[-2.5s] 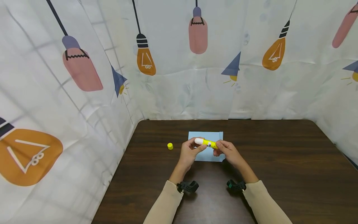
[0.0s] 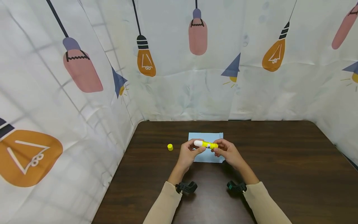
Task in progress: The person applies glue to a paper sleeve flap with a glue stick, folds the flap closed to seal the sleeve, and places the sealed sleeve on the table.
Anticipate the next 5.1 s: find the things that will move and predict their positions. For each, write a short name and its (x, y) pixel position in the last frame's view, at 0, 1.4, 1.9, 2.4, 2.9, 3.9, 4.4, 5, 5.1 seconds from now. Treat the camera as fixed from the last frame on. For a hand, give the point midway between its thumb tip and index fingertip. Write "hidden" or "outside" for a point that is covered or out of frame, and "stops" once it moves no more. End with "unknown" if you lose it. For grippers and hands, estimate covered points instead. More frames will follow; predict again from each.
yellow glue stick: (206, 144) (208, 145) (208, 145) (210, 144) (211, 145) (219, 143) (226, 143) (227, 145) (227, 146)
left hand: (200, 145) (202, 146) (202, 145) (202, 146) (203, 147) (201, 147) (202, 152) (202, 156) (202, 157)
right hand: (208, 148) (210, 147) (211, 145) (212, 144) (211, 144) (220, 142) (227, 142) stops

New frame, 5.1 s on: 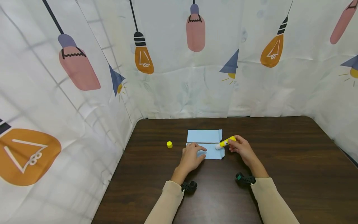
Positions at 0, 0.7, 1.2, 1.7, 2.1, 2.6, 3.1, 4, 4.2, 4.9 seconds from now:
right hand: (225, 141) (221, 142) (221, 142) (221, 142) (220, 143) (220, 145) (220, 147) (220, 146) (220, 145) (220, 142)

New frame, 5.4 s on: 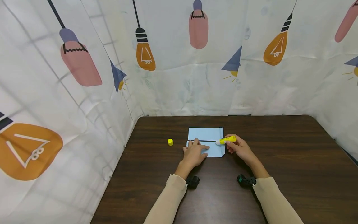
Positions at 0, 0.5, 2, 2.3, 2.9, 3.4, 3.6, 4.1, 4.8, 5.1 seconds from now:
yellow glue stick: (226, 141) (226, 142) (225, 148) (225, 148) (226, 146) (226, 144) stops

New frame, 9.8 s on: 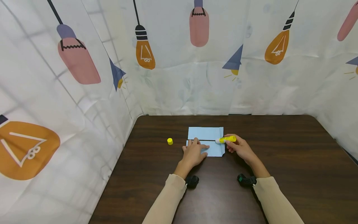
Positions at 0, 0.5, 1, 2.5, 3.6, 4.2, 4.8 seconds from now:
yellow glue stick: (226, 139) (226, 140) (225, 141) (226, 145) stops

